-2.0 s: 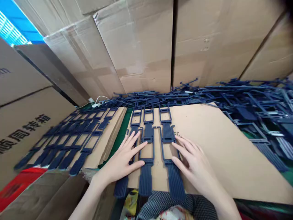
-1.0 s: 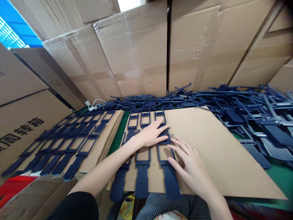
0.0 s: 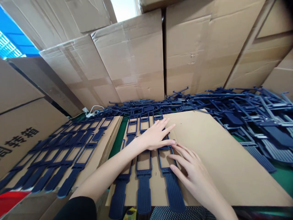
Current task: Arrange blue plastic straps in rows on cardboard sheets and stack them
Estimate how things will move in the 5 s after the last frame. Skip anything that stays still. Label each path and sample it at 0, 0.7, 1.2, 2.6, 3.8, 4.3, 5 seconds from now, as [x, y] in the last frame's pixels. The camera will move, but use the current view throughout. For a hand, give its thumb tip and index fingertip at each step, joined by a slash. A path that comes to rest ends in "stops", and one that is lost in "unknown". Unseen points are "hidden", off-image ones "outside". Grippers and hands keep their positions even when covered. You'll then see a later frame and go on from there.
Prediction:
short blue plastic strap: hidden hidden hidden hidden [270, 122] [268, 123] [282, 104]
long blue plastic strap: hidden hidden hidden hidden [275, 125] [272, 126] [287, 109]
left hand: [175, 144]/[174, 125] [184, 142]/[185, 128] [183, 140]/[185, 128] stops
right hand: [172, 165]/[168, 157] [173, 164]/[168, 156] [172, 163]/[167, 156] [261, 122]/[271, 116] [261, 121]/[267, 114] [256, 122]/[262, 115] [270, 108]/[288, 98]

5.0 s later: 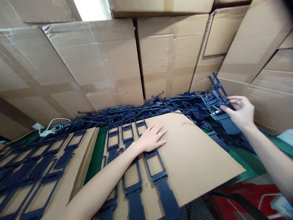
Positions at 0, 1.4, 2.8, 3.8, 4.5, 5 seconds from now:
short blue plastic strap: [226, 103] [185, 110] [167, 133] [165, 130] stops
long blue plastic strap: [228, 106] [190, 119] [222, 152] [211, 161] hidden hidden
right hand: [220, 106]/[228, 99] [181, 114]/[186, 108] [226, 160]/[224, 150] [217, 169]/[217, 162] unknown

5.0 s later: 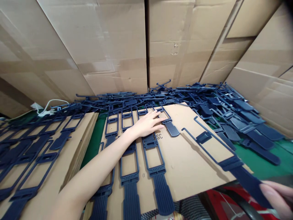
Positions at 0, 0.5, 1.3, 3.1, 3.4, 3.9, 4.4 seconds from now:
long blue plastic strap: hidden [201, 169] [183, 162] [178, 159] stops

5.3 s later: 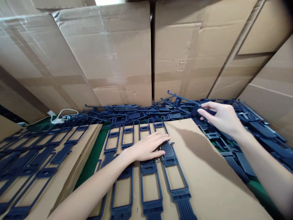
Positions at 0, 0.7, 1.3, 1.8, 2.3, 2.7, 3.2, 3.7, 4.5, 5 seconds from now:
short blue plastic strap: [196, 108] [185, 136] [182, 137] stops
long blue plastic strap: hidden hidden hidden [222, 126] [224, 124] [223, 122] [224, 149] [219, 180] [214, 187] [215, 193]
left hand: [165, 154]/[172, 139] [166, 152]/[172, 141] [165, 152]/[172, 144] [165, 152]/[172, 144] [165, 152]/[172, 144] [165, 152]/[172, 144] [165, 152]/[172, 144] [165, 152]/[173, 144] [165, 152]/[173, 147] [165, 151]/[174, 148]
right hand: [199, 111]/[198, 110] [188, 140]/[188, 136] [179, 135]/[180, 134] [207, 122]/[215, 124] [213, 113]/[221, 118] [220, 112]/[221, 111] [218, 135]/[215, 142] [211, 163]/[208, 164] [200, 163]/[195, 160] [198, 164]/[196, 163]

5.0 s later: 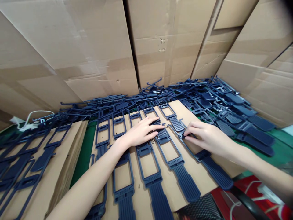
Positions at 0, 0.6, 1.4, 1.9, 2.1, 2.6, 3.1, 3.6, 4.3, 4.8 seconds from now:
long blue plastic strap: [202, 155] [197, 155] stops
right hand: [187, 136]/[186, 137] [177, 134]/[172, 124] [173, 131]/[167, 128] [172, 132]/[167, 128] [172, 131]/[168, 122] [172, 132]/[168, 125] [172, 132]/[168, 124] [172, 132]/[167, 124] [173, 132]/[168, 124] [174, 133]/[168, 125]

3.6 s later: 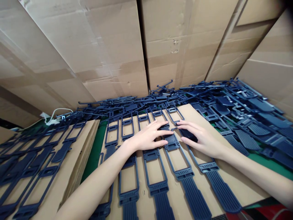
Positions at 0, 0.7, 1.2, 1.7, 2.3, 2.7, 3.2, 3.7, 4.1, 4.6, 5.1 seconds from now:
blue plastic strap: hidden hidden hidden hidden hidden hidden hidden [191, 92] [224, 82] [210, 128] [208, 135]
right hand: [182, 138]/[177, 129] [182, 138]/[177, 129] [184, 140]/[178, 130] [184, 140]/[179, 130] [184, 138]/[178, 128] [183, 138]/[178, 129] [186, 111]/[185, 106] [185, 92]/[182, 87] [210, 88]/[209, 80] [201, 121]/[201, 121] [205, 138]/[204, 129]

